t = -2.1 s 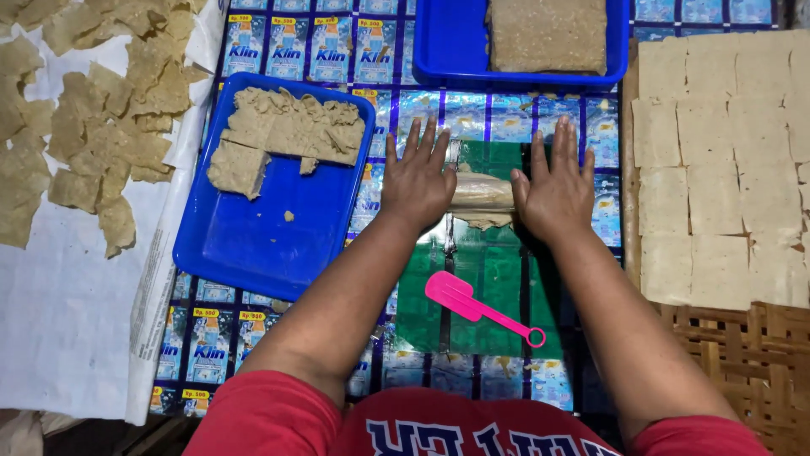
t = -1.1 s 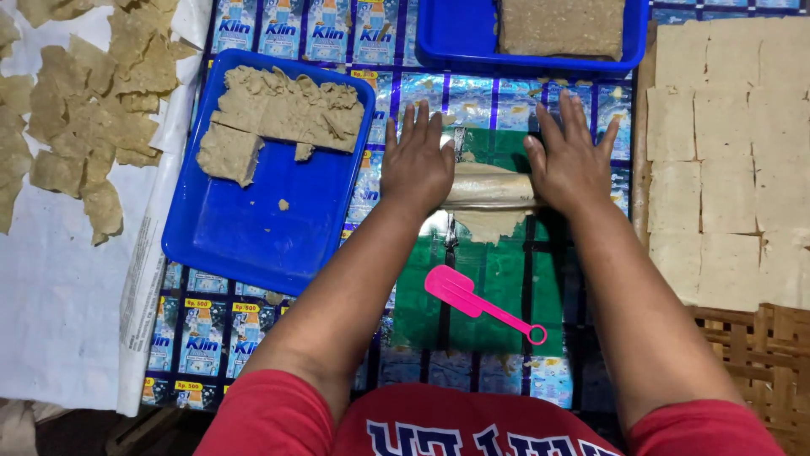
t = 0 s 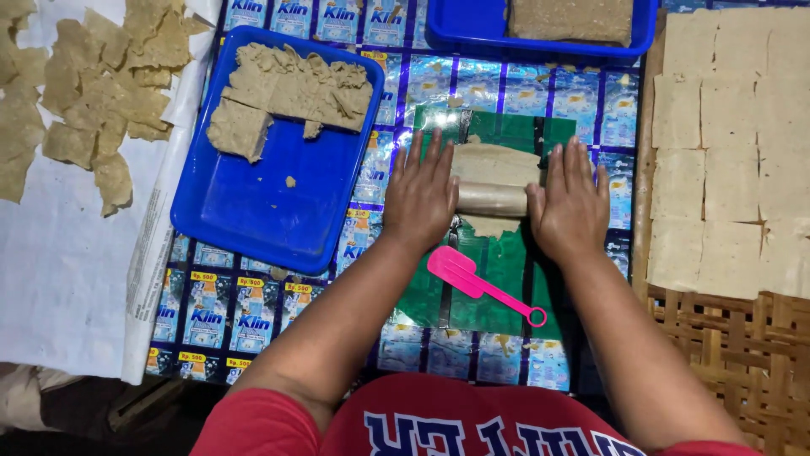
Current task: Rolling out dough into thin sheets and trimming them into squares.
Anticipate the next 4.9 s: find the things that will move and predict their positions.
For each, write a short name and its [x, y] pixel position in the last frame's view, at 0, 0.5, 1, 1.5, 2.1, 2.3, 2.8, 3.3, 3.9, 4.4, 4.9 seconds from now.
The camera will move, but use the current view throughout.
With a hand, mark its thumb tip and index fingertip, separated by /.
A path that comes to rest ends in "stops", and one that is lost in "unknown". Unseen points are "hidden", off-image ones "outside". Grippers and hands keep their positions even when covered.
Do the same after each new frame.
wooden rolling pin: [491, 199] [492, 184] [486, 203] [488, 168] [489, 208] [490, 227] [491, 185] [488, 207] [488, 201] [490, 207] [495, 156]
left hand: [456, 178]/[451, 142] [452, 157]/[446, 127] [449, 176]/[445, 143] [442, 109]/[425, 59] [444, 210]/[440, 172] [445, 247]/[443, 206] [455, 157]/[440, 122] [451, 193]/[442, 155] [458, 192]/[441, 152] [456, 214]/[447, 171] [469, 105]/[447, 69]
right hand: [529, 184]/[556, 147] [529, 162]/[549, 132] [522, 191]/[547, 151] [532, 107]/[558, 68] [523, 214]/[557, 176] [521, 251]/[560, 211] [526, 157]/[553, 121] [523, 189]/[557, 149] [517, 195]/[558, 153] [513, 221]/[556, 179] [525, 106]/[550, 68]

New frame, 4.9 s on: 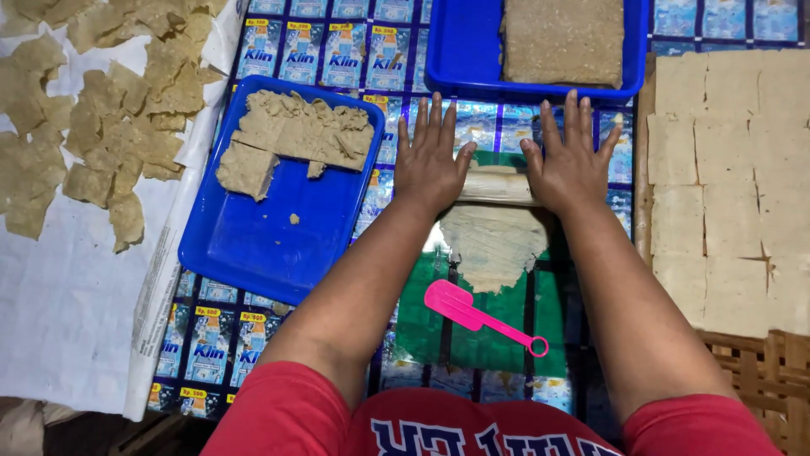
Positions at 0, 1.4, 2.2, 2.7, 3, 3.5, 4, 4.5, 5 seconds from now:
wooden rolling pin: [497, 186] [498, 204] [492, 192] [506, 200] [478, 178] [417, 170] stops
pink plastic spatula: [482, 318] [482, 318] [482, 318] [482, 318] [487, 331] [537, 296] [542, 268] [541, 236] [535, 209]
left hand: [472, 140]/[451, 107] [460, 217]/[463, 180] [462, 136]/[449, 98] [468, 228]/[470, 177] [443, 235]/[428, 189] [427, 237]/[431, 200] [430, 238]/[431, 206] stops
right hand: [525, 141]/[547, 106] [531, 230]/[525, 185] [519, 144]/[531, 108] [498, 272]/[506, 273] [490, 336]/[492, 316] [533, 302]/[547, 304] [541, 275]/[554, 276] [542, 241]/[554, 242] [541, 210]/[554, 210]

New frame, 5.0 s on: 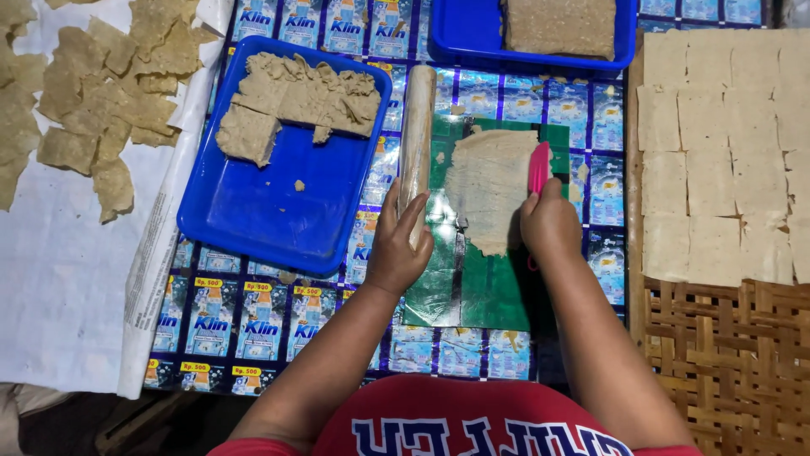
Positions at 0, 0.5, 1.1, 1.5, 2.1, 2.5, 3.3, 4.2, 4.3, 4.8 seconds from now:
pink plastic spatula: [537, 194] [478, 269] [474, 241] [474, 210] [550, 212] [623, 204] [593, 182] [537, 172] [569, 178] [595, 228]
right hand: [534, 197]/[545, 197] [474, 283]/[486, 273] [472, 252]/[482, 248] [472, 216]/[483, 215] [545, 207]/[534, 207] [616, 201]/[621, 183] [582, 186]/[576, 178] [526, 177]/[521, 175] [558, 182]/[556, 179] [586, 236]/[578, 226]

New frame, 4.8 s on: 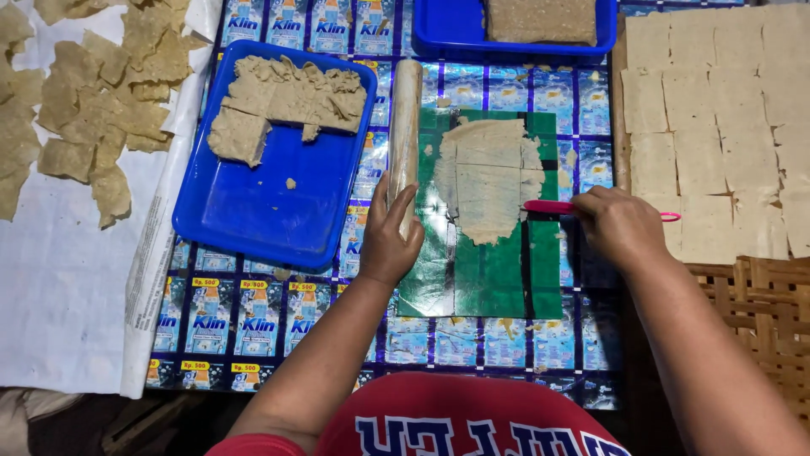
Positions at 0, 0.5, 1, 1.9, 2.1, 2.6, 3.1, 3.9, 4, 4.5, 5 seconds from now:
wooden rolling pin: [404, 148] [403, 149] [404, 150] [399, 151] [401, 151] [402, 151] [402, 152] [399, 148] [399, 148] [398, 151] [389, 156]
pink plastic spatula: [595, 210] [554, 211] [517, 220] [570, 210] [585, 201] [557, 212] [550, 164] [543, 260] [539, 258] [492, 272] [559, 269]
left hand: [413, 223]/[416, 186] [413, 220]/[418, 187] [412, 221]/[416, 187] [411, 219]/[415, 187] [411, 220]/[416, 187] [411, 220]/[416, 187] [411, 221]/[416, 188] [411, 220]/[415, 186] [411, 219]/[415, 187] [414, 219]/[414, 188] [430, 214]/[432, 182]
right hand: [586, 218]/[578, 208] [542, 216]/[537, 214] [508, 229]/[503, 218] [562, 212]/[553, 191] [585, 196]/[584, 188] [540, 199]/[545, 187] [540, 172]/[539, 163] [538, 244]/[543, 255] [532, 246]/[538, 258] [481, 280]/[463, 255] [550, 269]/[528, 250]

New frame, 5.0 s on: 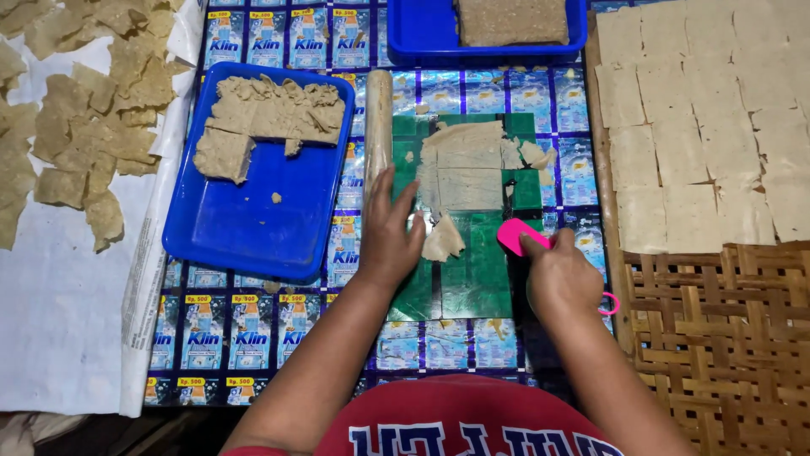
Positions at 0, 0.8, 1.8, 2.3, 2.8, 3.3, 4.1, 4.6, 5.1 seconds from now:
pink plastic spatula: [552, 261] [549, 219] [544, 221] [544, 221] [544, 221] [544, 221] [544, 221] [545, 210] [511, 202]
thin sheet of beige dough: [466, 160] [466, 160] [466, 160] [466, 160] [466, 160] [466, 160] [466, 160] [466, 160] [461, 142]
cut square of beige dough: [470, 189] [473, 184] [491, 205] [623, 265] outside outside [797, 205] stops
left hand: [419, 212]/[419, 180] [475, 189]/[477, 177] [474, 183]/[480, 189] [601, 232]/[616, 257] [690, 291]/[698, 276] [692, 290]/[701, 281] [645, 272]/[656, 262] [459, 249]/[433, 212] [436, 189]/[445, 152]
right hand: [541, 260]/[519, 244] [537, 218]/[518, 211] [525, 211]/[519, 202] [665, 266]/[669, 256] outside outside [734, 208]/[729, 197] [570, 226]/[544, 209] [537, 229]/[507, 207]

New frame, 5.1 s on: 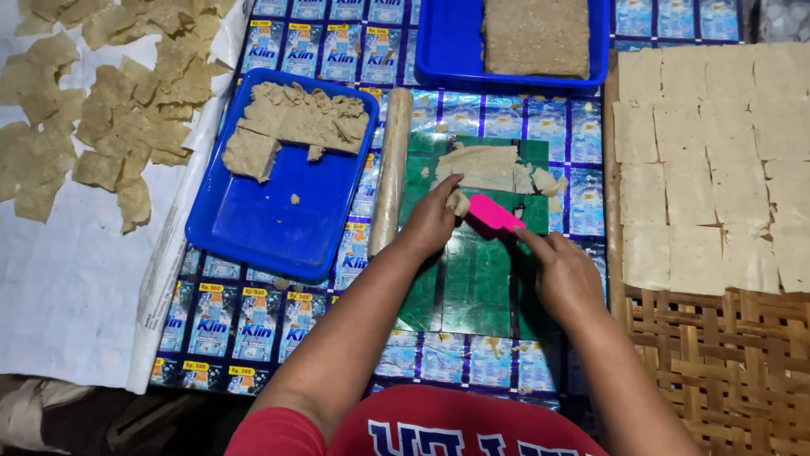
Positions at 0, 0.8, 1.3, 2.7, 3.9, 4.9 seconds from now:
wooden rolling pin: [391, 172] [391, 172] [391, 172] [391, 172] [385, 192] [474, 184]
pink plastic spatula: [521, 232] [518, 235] [526, 222] [531, 196] [578, 278] [575, 291]
left hand: [449, 211]/[461, 176] [446, 207]/[428, 171] [481, 192]/[473, 151] [443, 194]/[458, 180] [369, 247]/[355, 197] [437, 151]/[433, 119]
right hand: [545, 261]/[518, 236] [523, 253]/[515, 235] [524, 248]/[533, 222] [544, 211]/[533, 197] [567, 268]/[568, 252] [514, 165]/[529, 157]

